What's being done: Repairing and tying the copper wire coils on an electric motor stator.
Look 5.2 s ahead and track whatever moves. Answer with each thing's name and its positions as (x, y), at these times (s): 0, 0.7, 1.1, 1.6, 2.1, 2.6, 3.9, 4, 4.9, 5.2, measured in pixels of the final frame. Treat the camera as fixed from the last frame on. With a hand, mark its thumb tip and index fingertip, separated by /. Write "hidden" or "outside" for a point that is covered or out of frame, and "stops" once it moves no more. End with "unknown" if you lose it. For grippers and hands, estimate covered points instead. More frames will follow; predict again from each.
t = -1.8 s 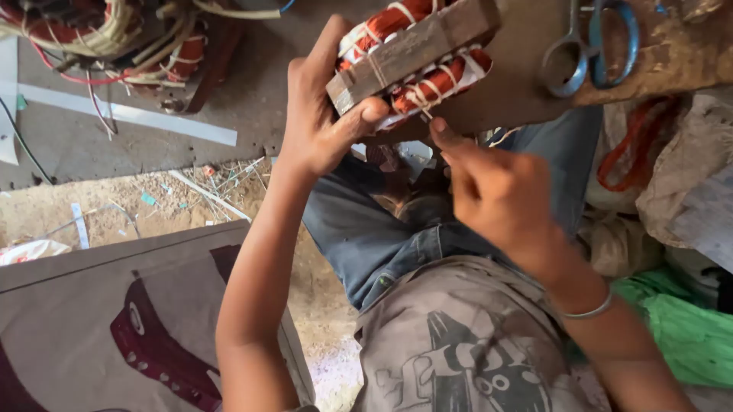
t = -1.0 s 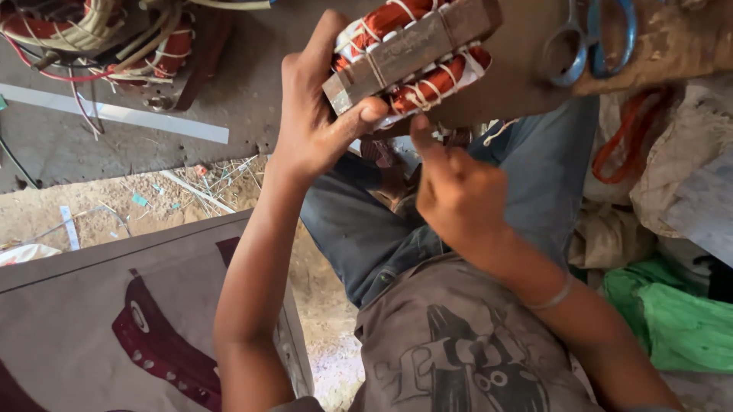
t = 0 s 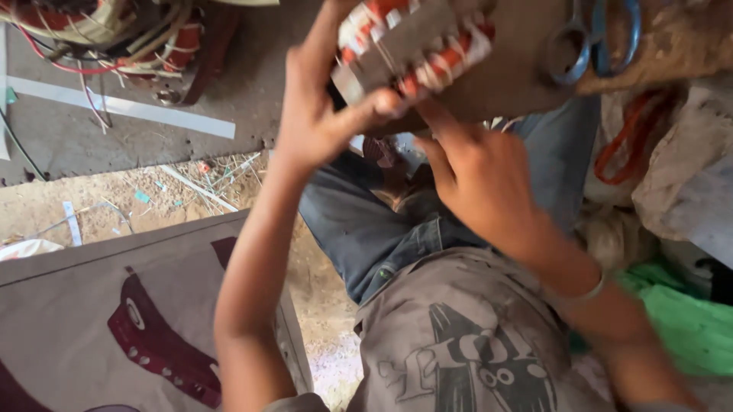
small stator with copper coils and yellow-sleeved leads: (410, 48) (410, 50) (406, 38) (405, 43) (404, 41) (401, 45) (410, 22) (421, 30) (435, 21) (442, 16)
red-handled screwdriver: hidden hidden (432, 127) (439, 139) (457, 154) (410, 119) (414, 120) (417, 138) (490, 178) (455, 102)
left hand: (398, 103)/(370, 0) (354, 30)/(361, 14) (359, 53)/(362, 8) (351, 77)/(352, 38) (343, 77)/(361, 24) (340, 82)/(357, 16) outside outside/(383, 13) outside outside
right hand: (418, 142)/(419, 94) (442, 157)/(413, 111) (452, 173)/(449, 135) (438, 154)/(426, 122) (442, 154)/(434, 123) (426, 155)/(413, 123) (414, 146)/(401, 110) (410, 148)/(393, 104) (493, 210)/(502, 174) (471, 138)/(466, 97)

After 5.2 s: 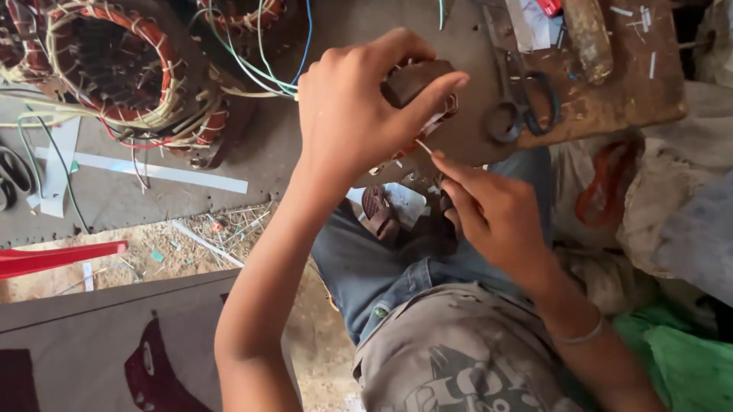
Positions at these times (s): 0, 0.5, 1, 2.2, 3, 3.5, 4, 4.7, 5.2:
small stator with copper coils and yellow-sleeved leads: (410, 97) (419, 92) (416, 90) (417, 89) (406, 104) (402, 109) (395, 108) (399, 116) (392, 110)
red-handled screwdriver: (433, 156) (440, 164) (422, 152) (432, 168) (405, 162) (410, 163) (415, 164) (448, 196) (390, 163)
left hand: (463, 79)/(427, 61) (472, 81)/(430, 56) (473, 79)/(432, 57) (461, 77)/(430, 52) (444, 94)/(417, 68) (429, 90)/(408, 57) (424, 105)/(408, 70) (431, 116)/(411, 84) (411, 101)/(397, 74)
right hand: (450, 185)/(442, 152) (453, 180)/(437, 155) (441, 184)/(425, 162) (445, 203)/(439, 173) (425, 193)/(406, 170) (413, 173)/(403, 160) (430, 200)/(425, 169) (430, 200)/(418, 177) (410, 198)/(395, 169)

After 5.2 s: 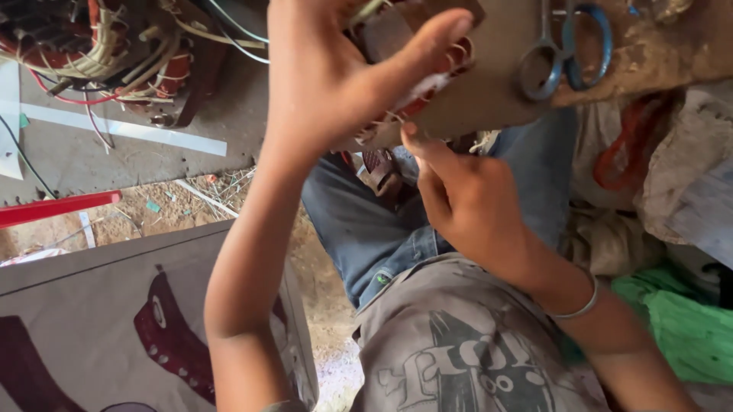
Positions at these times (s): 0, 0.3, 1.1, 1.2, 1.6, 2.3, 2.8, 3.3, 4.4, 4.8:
small stator with copper coils and yellow-sleeved leads: (410, 51) (405, 48) (405, 63) (407, 69) (389, 80) (375, 80) (379, 75) (386, 79) (385, 71) (389, 69)
red-handled screwdriver: (402, 121) hidden hidden hidden (409, 137) (396, 137) (435, 171) (417, 156) (400, 142) (408, 155)
left hand: (437, 40)/(419, 2) (436, 54)/(406, 21) (429, 66)/(407, 29) (438, 81)/(416, 31) (391, 96)/(368, 41) (379, 85)/(355, 40) (388, 79)/(363, 39) (397, 81)/(371, 46) (400, 76)/(374, 37) (410, 82)/(379, 31)
right hand: (422, 163)/(408, 129) (407, 168)/(390, 123) (401, 161)/(397, 121) (404, 163)/(394, 142) (419, 181)/(412, 139) (418, 177)/(404, 142) (441, 187)/(431, 166) (431, 188)/(424, 163) (407, 178)/(401, 147) (409, 172)/(388, 133)

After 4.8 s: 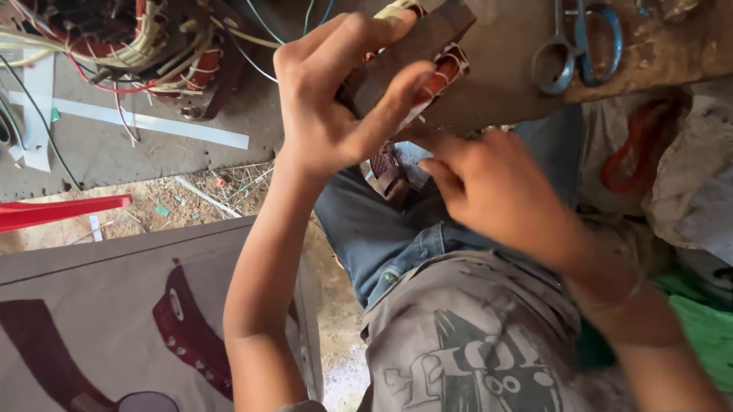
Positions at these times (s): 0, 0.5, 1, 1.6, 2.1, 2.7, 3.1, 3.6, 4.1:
small stator with copper coils and yellow-sleeved leads: (407, 59) (379, 77) (378, 78) (386, 73) (394, 83) (401, 66) (397, 89) (248, 301) (302, 227)
red-handled screwdriver: (421, 149) (431, 164) (443, 162) (399, 165) (477, 189) (565, 216) (561, 210) (669, 53) outside
left hand: (427, 72)/(398, 22) (362, 82)/(346, 48) (361, 84)/(345, 54) (371, 80)/(363, 43) (398, 96)/(379, 48) (397, 139)/(357, 84) (349, 172)/(332, 171) (231, 304)/(232, 293) (294, 233)/(290, 243)
right hand: (421, 166)/(401, 127) (429, 185)/(421, 141) (430, 176)/(420, 136) (411, 173)/(391, 128) (417, 173)/(403, 139) (542, 219)/(558, 186) (537, 209)/(553, 175) (641, 64)/(660, 22) outside

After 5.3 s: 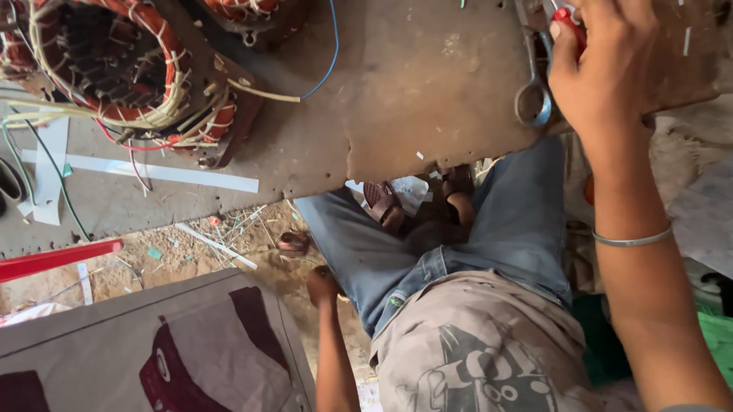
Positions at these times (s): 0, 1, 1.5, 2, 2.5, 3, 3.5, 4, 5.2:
red-handled screwdriver: (566, 23) (575, 15) (596, 16) (583, 18) stops
small stator with copper coils and red, blue and white leads: hidden hidden hidden outside (461, 94) (463, 84) (456, 74) (458, 67) (477, 60)
wooden beating stick: (635, 52) (635, 52) (635, 52) outside outside (527, 223) (640, 311) (593, 204) (480, 166)
left hand: (328, 270)/(325, 268) (269, 217)/(269, 202) unknown
right hand: (573, 42)/(576, 24) (573, 44)/(581, 24) (615, 8)/outside (592, 23)/outside (730, 50)/(702, 65) (526, 273)/(526, 214) (477, 231)/(486, 188) (527, 270)/(516, 232) (484, 233)/(492, 208)

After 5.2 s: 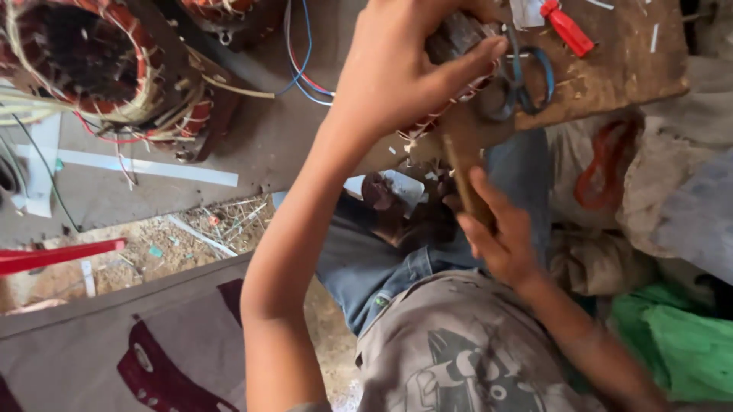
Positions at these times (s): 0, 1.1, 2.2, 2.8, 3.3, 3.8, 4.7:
small stator with copper coils and red, blue and white leads: (458, 63) (433, 78) (436, 67) (458, 42) (445, 76) (439, 76) (474, 45)
wooden beating stick: (467, 166) (659, 359) (447, 165) (538, 192) (646, 354) (438, 190) (458, 171)
left hand: (493, 51)/(477, 18) (481, 47)/(447, 20) (484, 41)/(448, 11) (480, 59)/outside (483, 57)/(444, 37) (477, 53)/(440, 35) (529, 23)/(480, 7)
right hand: (476, 232)/(483, 208) (495, 264)/(511, 215) (453, 229)/(462, 187) (515, 247)/(545, 201) (491, 268)/(503, 271) (478, 265)/(475, 239) (458, 227)/(456, 200)

